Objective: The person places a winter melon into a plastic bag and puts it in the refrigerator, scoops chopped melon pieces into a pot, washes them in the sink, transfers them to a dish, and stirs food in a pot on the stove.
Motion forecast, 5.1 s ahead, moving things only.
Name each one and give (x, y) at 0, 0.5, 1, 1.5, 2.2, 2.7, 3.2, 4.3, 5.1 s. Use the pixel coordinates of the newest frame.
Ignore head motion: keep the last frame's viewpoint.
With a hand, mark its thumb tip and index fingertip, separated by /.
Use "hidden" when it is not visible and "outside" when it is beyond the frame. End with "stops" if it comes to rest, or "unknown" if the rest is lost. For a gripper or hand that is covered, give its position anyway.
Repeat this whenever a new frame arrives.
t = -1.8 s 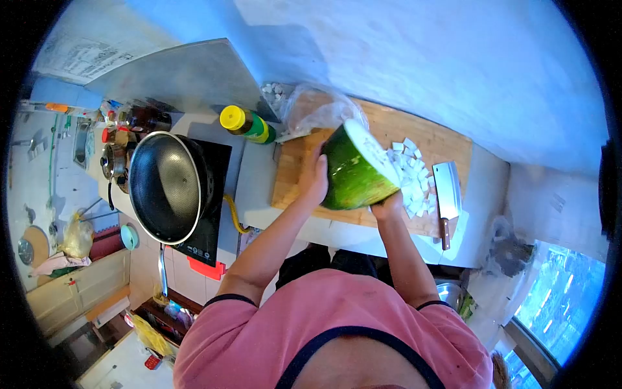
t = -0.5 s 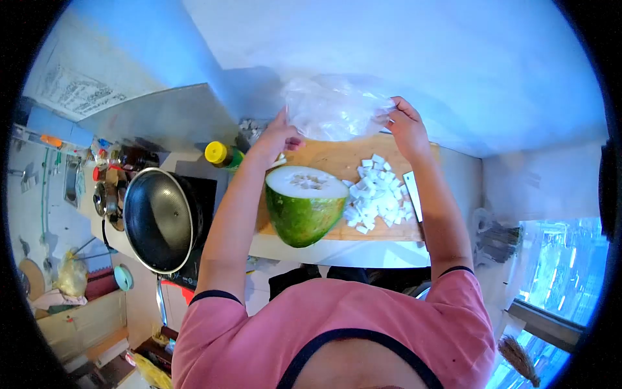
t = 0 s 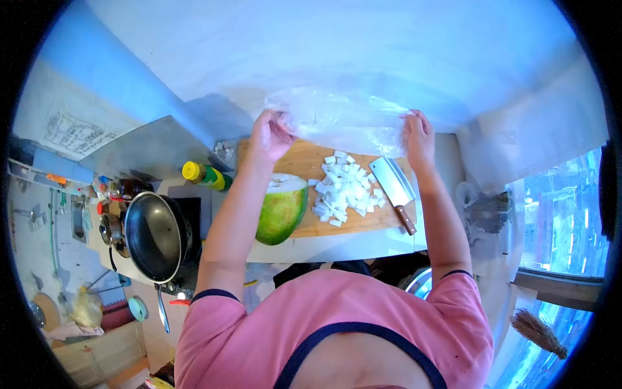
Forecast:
clear plastic bag: (340, 121) (381, 142) (393, 157) (385, 163) (387, 182) (373, 187) (296, 199) (274, 185) (277, 192)
left hand: (270, 107)/(283, 109) (297, 100)/(331, 120) (301, 114)/(352, 131) (278, 109)/(356, 115) (296, 125)/(357, 129) (287, 144)/(337, 132) (231, 192)/(245, 181) (248, 167)/(250, 170) (251, 175)/(257, 176)
right hand: (411, 117)/(403, 115) (441, 139)/(433, 145) (460, 154)/(447, 151) (447, 166)/(431, 159) (447, 168)/(430, 172) (436, 168)/(410, 160) (354, 186)/(340, 176) (313, 166)/(308, 167) (299, 175)/(304, 180)

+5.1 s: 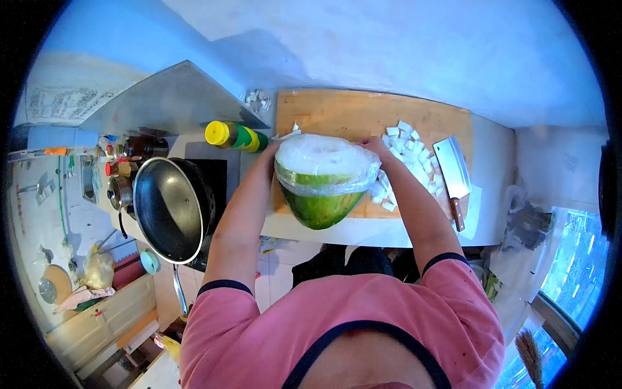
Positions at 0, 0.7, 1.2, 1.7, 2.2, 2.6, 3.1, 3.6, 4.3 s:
large green cut winter melon: (323, 182) (320, 187) (324, 183) (323, 185) (312, 182) (292, 255) hidden hidden hidden
clear plastic bag: (326, 163) (325, 173) (331, 170) (331, 178) (323, 170) (287, 247) hidden hidden hidden
left hand: (293, 138)/(299, 139) (277, 175)/(283, 169) (277, 171)/(284, 167) (274, 183)/(274, 177) (273, 162)/(296, 159) (240, 272)/(262, 251) unknown
right hand: (353, 144)/(357, 151) (362, 169)/(356, 166) (371, 182)/(366, 174) (360, 210)/(364, 197) (357, 190)/(338, 182) (361, 247)/(348, 230) outside (193, 373)/(189, 369) (147, 373)/(145, 376)

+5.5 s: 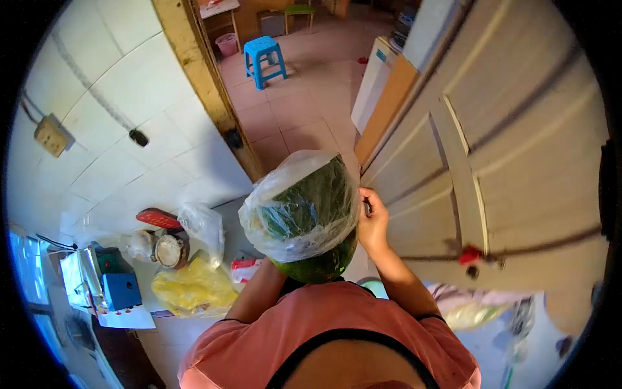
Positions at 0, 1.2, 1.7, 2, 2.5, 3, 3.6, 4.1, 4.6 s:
large green cut winter melon: hidden hidden hidden hidden hidden hidden (201, 72) (177, 68) (188, 84)
clear plastic bag: hidden hidden hidden hidden hidden hidden (196, 74) (175, 68) (186, 86)
upper refrigerator door: hidden (186, 10) (152, 42) (139, 69) outside (213, 0) (182, 24) stops
right hand: (357, 200)/(356, 193) (205, 14)/(198, 14) (123, 76)/(113, 81) (115, 113)/(107, 116) (229, 8)/(223, 8) outside (197, 54)/(192, 66) (177, 59)/(172, 71) (185, 74)/(182, 78)

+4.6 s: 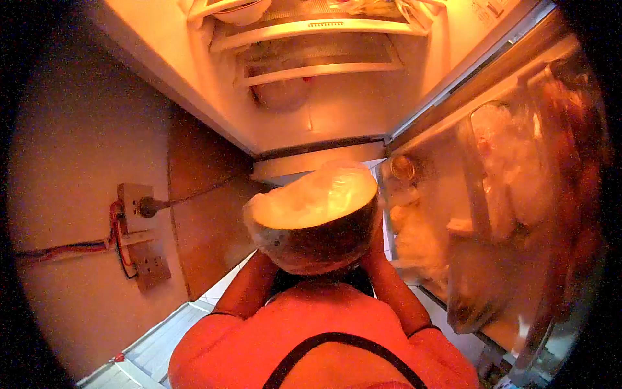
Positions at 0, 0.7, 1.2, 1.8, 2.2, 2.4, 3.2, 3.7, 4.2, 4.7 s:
large green cut winter melon: (316, 220) (341, 158) (347, 143) (346, 135) (340, 119) (336, 114) (338, 126) (332, 114) (341, 110) (336, 112)
clear plastic bag: (313, 214) (348, 143) (366, 136) (364, 134) (349, 124) (343, 119) (344, 131) (342, 119) (342, 114) (335, 116)
upper refrigerator door: (491, 204) (491, 204) (491, 204) (491, 204) (491, 204) (491, 204) (491, 204) (491, 204) (491, 204) (491, 237)
left hand: (268, 196)/(296, 193) (288, 133)/(311, 141) (314, 105)/(318, 104) (322, 151)/(318, 155) (313, 108)/(310, 109) (314, 105)/(308, 103) (309, 109)/(294, 104) (327, 120)/(308, 120) (309, 104)/(298, 101) (271, 275)/(269, 268)
right hand: (359, 205)/(362, 190) (380, 183)/(366, 168) (362, 168)/(365, 170) (369, 158)/(390, 146) (348, 170)/(362, 156) (345, 173)/(356, 158) (337, 236)/(342, 223) (361, 297)/(365, 291) (385, 332)/(389, 328) (427, 317)/(430, 312)

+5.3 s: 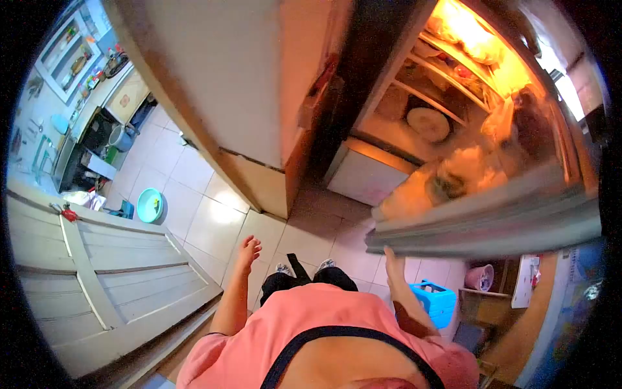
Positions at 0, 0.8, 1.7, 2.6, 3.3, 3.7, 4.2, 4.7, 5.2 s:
glass pot lid with black knob: hidden hidden hidden (113, 59) (113, 59) (113, 59) (112, 54) (108, 81) (111, 83)
steel saucepan with black handle: hidden hidden hidden (117, 63) (117, 63) (117, 63) (117, 63) (120, 53) (163, 26)
left hand: (254, 240)/(254, 236) (261, 328)/(258, 330) (128, 239)/(129, 237) (92, 153)/(94, 154) (110, 73)/(111, 74) (108, 57)/(107, 58) (110, 54)/(108, 54) (108, 79)/(105, 81) (126, 71)/(124, 73)
right hand: (385, 248)/(393, 239) (286, 175)/(292, 161) (156, 218)/(157, 213) (118, 123)/(120, 122) (160, 69)/(163, 71) (133, 44)/(135, 45) (121, 53)/(123, 51) (127, 45)/(129, 44) (170, 21)/(172, 20)

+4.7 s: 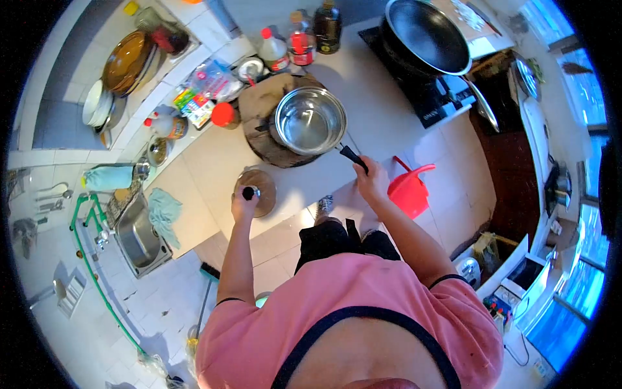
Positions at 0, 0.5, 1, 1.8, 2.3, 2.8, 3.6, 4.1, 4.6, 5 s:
steel saucepan with black handle: (310, 121) (460, 199) (521, 192) (486, 56) (449, 23) (445, 25) stops
cleaver with wooden handle: hidden hidden (480, 15) (480, 15) (480, 15) (480, 15) (489, 26) (484, 26) (489, 18) (480, 20)
bunch of chopped white melon pieces: (468, 14) (468, 14) (468, 14) (468, 14) (468, 14) (468, 14) (468, 14) (467, 10) (476, 3) (463, 10)
left hand: (255, 195)/(244, 187) (314, 193)/(305, 188) (519, 229)/(515, 225) (507, 83)/(506, 82) (476, 40)/(475, 41) (485, 28)/(478, 21) (479, 23)/(469, 11) (483, 17)/(476, 8) (491, 6)/outside (476, 9)/(470, 4)
right hand: (358, 166)/(361, 159) (476, 246)/(479, 241) (522, 236)/(524, 230) (534, 146)/(532, 145) (523, 57)/(520, 55) (500, 32)/(499, 25) (499, 33)/(501, 38) (490, 28)/(493, 33) (497, 21)/(500, 25) (491, 18)/(493, 24)

